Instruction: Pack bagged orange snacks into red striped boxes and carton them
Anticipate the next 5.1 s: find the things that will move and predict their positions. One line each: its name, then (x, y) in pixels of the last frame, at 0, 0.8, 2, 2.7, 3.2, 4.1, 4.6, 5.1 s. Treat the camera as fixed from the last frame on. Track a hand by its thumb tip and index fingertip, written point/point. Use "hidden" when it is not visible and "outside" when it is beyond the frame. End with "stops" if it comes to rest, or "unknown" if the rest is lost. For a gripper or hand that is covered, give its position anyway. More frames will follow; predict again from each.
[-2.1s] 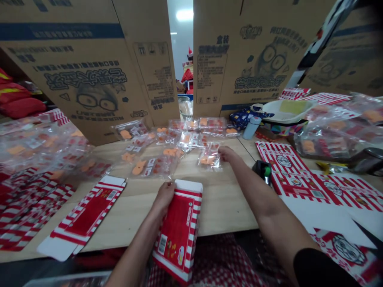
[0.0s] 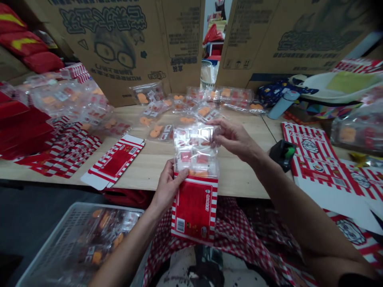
small red striped snack box: (195, 207) (192, 206) (197, 169) (202, 159) (203, 159) (199, 156) (201, 158) (203, 160)
left hand: (189, 168)/(184, 162) (181, 174)/(177, 166) (180, 165)/(170, 153) (188, 156)/(191, 152) (201, 169)/(198, 155) (196, 150)/(193, 145) (191, 150)/(190, 144) (190, 151)/(191, 148)

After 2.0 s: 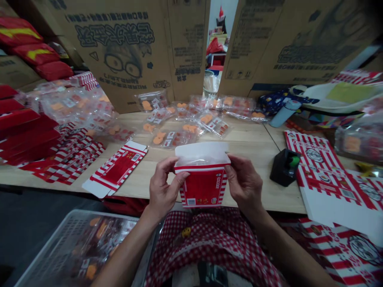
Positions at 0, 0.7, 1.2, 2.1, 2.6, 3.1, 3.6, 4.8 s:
small red striped snack box: (202, 179) (208, 169) (208, 169) (203, 166) (206, 168) (208, 170) (210, 170) (239, 173)
left hand: (185, 175)/(176, 162) (193, 166)/(196, 161) (206, 179)/(204, 165) (201, 159)/(197, 154) (196, 159)/(195, 153) (195, 160)/(196, 157) (205, 171)/(203, 166) (239, 169)/(238, 165)
right hand: (226, 170)/(226, 160) (231, 166)/(222, 159) (227, 177)/(215, 164) (221, 158)/(210, 151) (224, 159)/(216, 156) (230, 163)/(225, 161) (234, 170)/(226, 171) (299, 169)/(303, 173)

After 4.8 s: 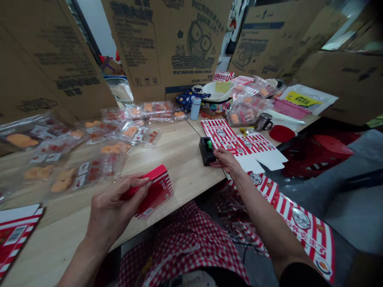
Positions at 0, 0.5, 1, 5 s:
small red striped snack box: (150, 192) (151, 193) (140, 199) hidden
large red striped carton: (229, 143) (229, 143) (229, 143) (207, 124)
left hand: (149, 189)/(148, 184) (140, 197)/(147, 193) (136, 205)/(129, 193) (137, 201)/(142, 181)
right hand: (210, 153)/(214, 155) (200, 171)/(202, 173) (141, 196)/(150, 168) (216, 153)/(213, 145)

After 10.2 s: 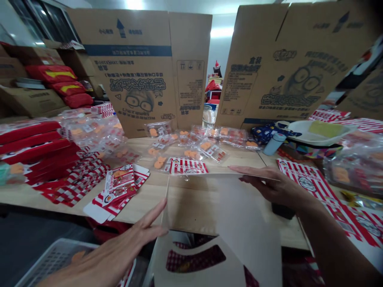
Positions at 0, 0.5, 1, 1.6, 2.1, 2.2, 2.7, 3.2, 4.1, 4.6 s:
large red striped carton: (215, 211) (216, 210) (219, 207) (202, 219) (217, 211) (214, 212) (206, 197) (209, 181) (216, 196) (220, 206)

